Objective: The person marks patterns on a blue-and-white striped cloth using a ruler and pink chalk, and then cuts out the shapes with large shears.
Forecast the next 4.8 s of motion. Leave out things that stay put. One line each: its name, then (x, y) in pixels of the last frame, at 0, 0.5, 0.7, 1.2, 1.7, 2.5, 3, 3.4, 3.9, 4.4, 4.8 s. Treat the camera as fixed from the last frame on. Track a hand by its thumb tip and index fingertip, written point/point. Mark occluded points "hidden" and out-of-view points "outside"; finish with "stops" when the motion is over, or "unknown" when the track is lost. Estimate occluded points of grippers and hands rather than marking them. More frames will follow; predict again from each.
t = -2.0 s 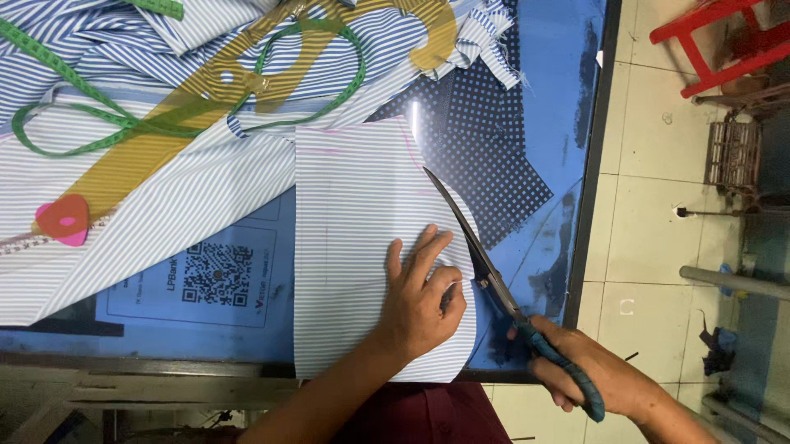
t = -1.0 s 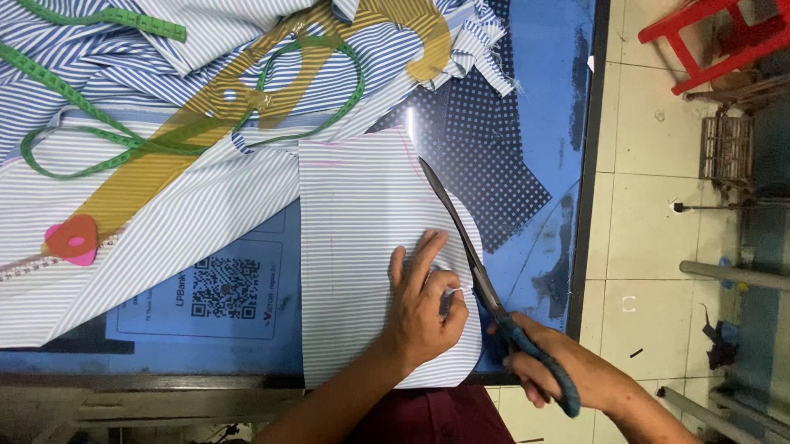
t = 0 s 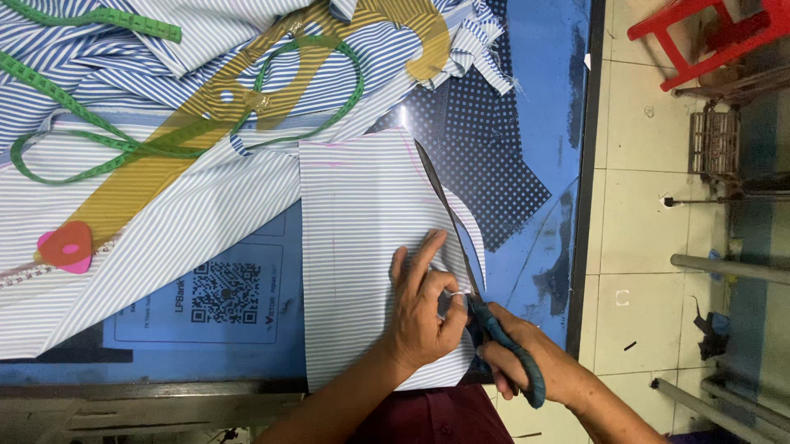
large shears with dark teal handles: (470, 286) (473, 285) (499, 302) (527, 212) (518, 196) (522, 199) stops
curved striped cloth piece: (377, 257) (382, 260) (386, 267) (380, 271) (385, 268) (393, 282) (396, 311) (394, 344) (353, 267) (357, 264) (360, 259)
thin crescent cloth scrap: (468, 224) (468, 224) (477, 207) (506, 155) (521, 145) stops
left hand: (458, 300)/(454, 291) (456, 298)/(454, 291) (453, 281)/(451, 270) (415, 224)/(388, 175) (425, 283)/(391, 229) (383, 236)/(376, 212) (329, 244)/(330, 233) outside (355, 404)/(363, 391) (395, 308)/(391, 258) (415, 287)/(402, 229)
right hand: (483, 351)/(477, 342) (478, 353)/(463, 339) (510, 376)/(494, 357) (510, 272)/(539, 254) (517, 276)/(538, 231) (509, 287)/(523, 254) (430, 266)/(446, 219) (537, 289)/(514, 273) (449, 326)/(429, 310) (471, 347)/(470, 330) (519, 288)/(540, 257)

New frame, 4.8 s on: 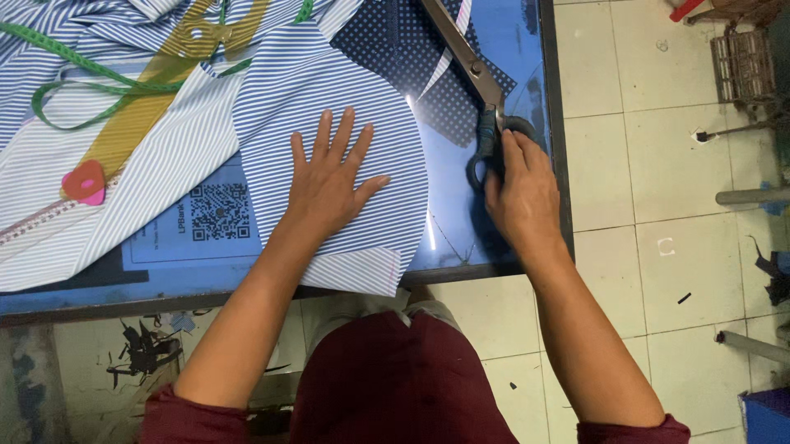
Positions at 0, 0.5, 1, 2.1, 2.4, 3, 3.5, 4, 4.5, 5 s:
large shears with dark teal handles: (485, 84) (487, 85) (477, 238) (448, 296) (450, 297) (457, 300) (448, 271) (465, 277) (474, 273) (461, 253)
curved striped cloth piece: (333, 160) (333, 178) (328, 171) stops
left hand: (388, 180)/(370, 131) (401, 221)/(390, 164) (412, 205)/(408, 191) (422, 226)/(421, 220) (421, 227)/(421, 220) (420, 224)/(421, 220) (421, 229)/(421, 223) (424, 229)/(420, 225) (431, 209)/(419, 188) (423, 201)/(420, 196)
right hand: (495, 174)/(506, 132) (501, 162)/(515, 106) (483, 300)/(478, 297) (447, 372)/(450, 354) (449, 378)/(452, 351) (467, 387)/(459, 367) (449, 355)/(445, 337) (476, 356)/(472, 349) (496, 351)/(489, 342) (473, 335)/(482, 345)

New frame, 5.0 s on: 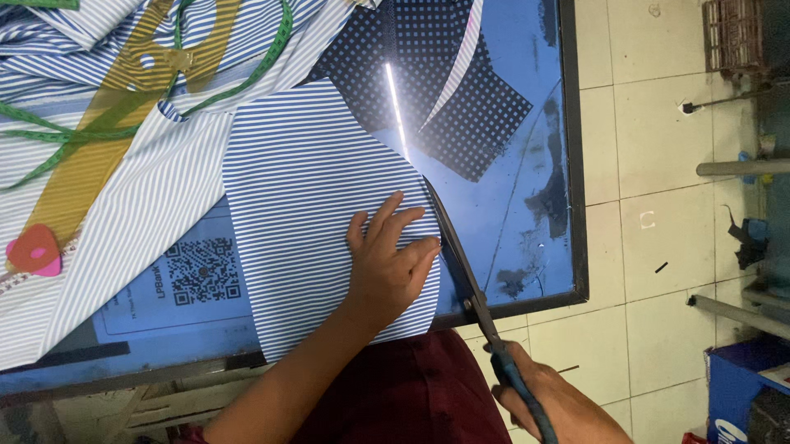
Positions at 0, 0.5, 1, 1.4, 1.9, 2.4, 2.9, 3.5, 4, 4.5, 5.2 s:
large shears with dark teal handles: (480, 306) (487, 293) (508, 288) (512, 285) (496, 275) (495, 260) (511, 254) (503, 241) (511, 237) (508, 230) (465, 108)
curved striped cloth piece: (328, 220) (330, 222) (334, 222) (335, 221) (335, 220) (334, 219) (337, 220) (335, 220) (337, 223) (337, 221) (312, 263)
left hand: (437, 248)/(435, 247) (438, 251)/(437, 252) (440, 251)/(436, 253) (442, 231)/(428, 214) (434, 221)/(433, 218) (435, 222)/(433, 223) (433, 222)/(433, 225) (437, 220)/(432, 224) (439, 223)/(435, 226) (437, 222)/(435, 225) (295, 223)/(304, 215)
right hand: (494, 389)/(505, 400) (516, 373)/(510, 365) (553, 366)/(542, 360) (568, 365)/(547, 356) (532, 352)/(526, 349) (541, 334)/(535, 330) (596, 330)/(559, 327) (557, 310)/(546, 289) (593, 307)/(572, 305) (554, 297)/(558, 293) (467, 199)/(491, 141)

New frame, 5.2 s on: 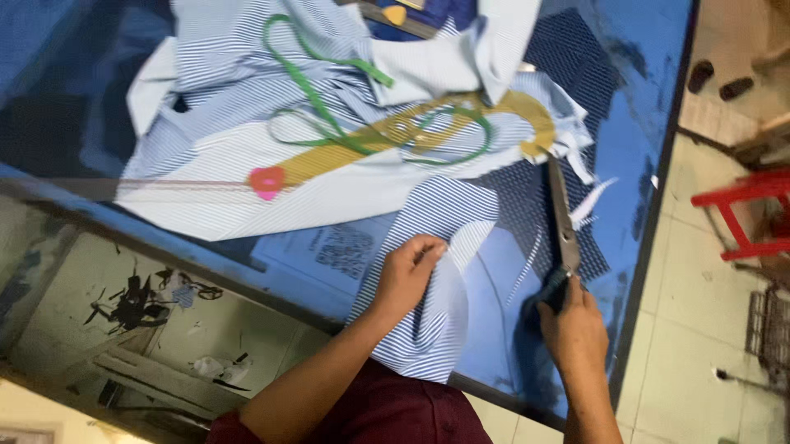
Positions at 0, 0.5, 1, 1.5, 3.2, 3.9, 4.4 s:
large shears with dark teal handles: (568, 244) (566, 249) (537, 266) (539, 252) stops
curved striped cloth piece: (427, 281) (383, 264) (386, 219) (393, 222) stops
green measuring tape: (352, 138) (352, 138) (352, 138) (384, 129) (401, 246) hidden hidden
yellow curved ruler: (413, 127) (413, 127) (413, 127) (413, 127) (413, 127) (432, 134) outside
left hand: (439, 248)/(443, 248) (367, 175)/(370, 174) (438, 192)/(455, 188) (378, 142)/(385, 124) outside/(53, 217) (272, 207)/(271, 171) (262, 179)/(270, 169)
right hand: (539, 306)/(573, 276) (532, 311)/(559, 290) (515, 282)/(524, 289) (399, 168)/(409, 125) (262, 283)/(271, 317) (454, 157)/(450, 128) outside

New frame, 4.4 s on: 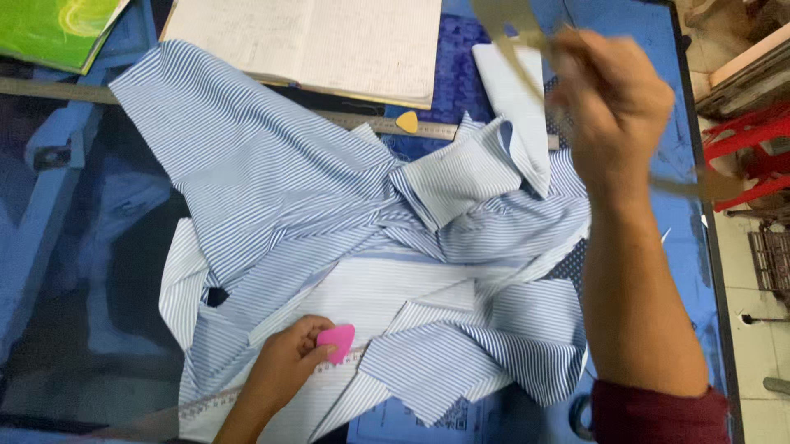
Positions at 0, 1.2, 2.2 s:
yellow curved ruler: (562, 105) (385, 80) hidden
pink tailor's chalk: (336, 342) (394, 116) hidden
left hand: (331, 350)/(333, 332) (388, 112)/(382, 99) (310, 380)/(302, 353)
right hand: (561, 61)/(551, 49) (502, 300)/(502, 337) (526, 363)/(529, 358)

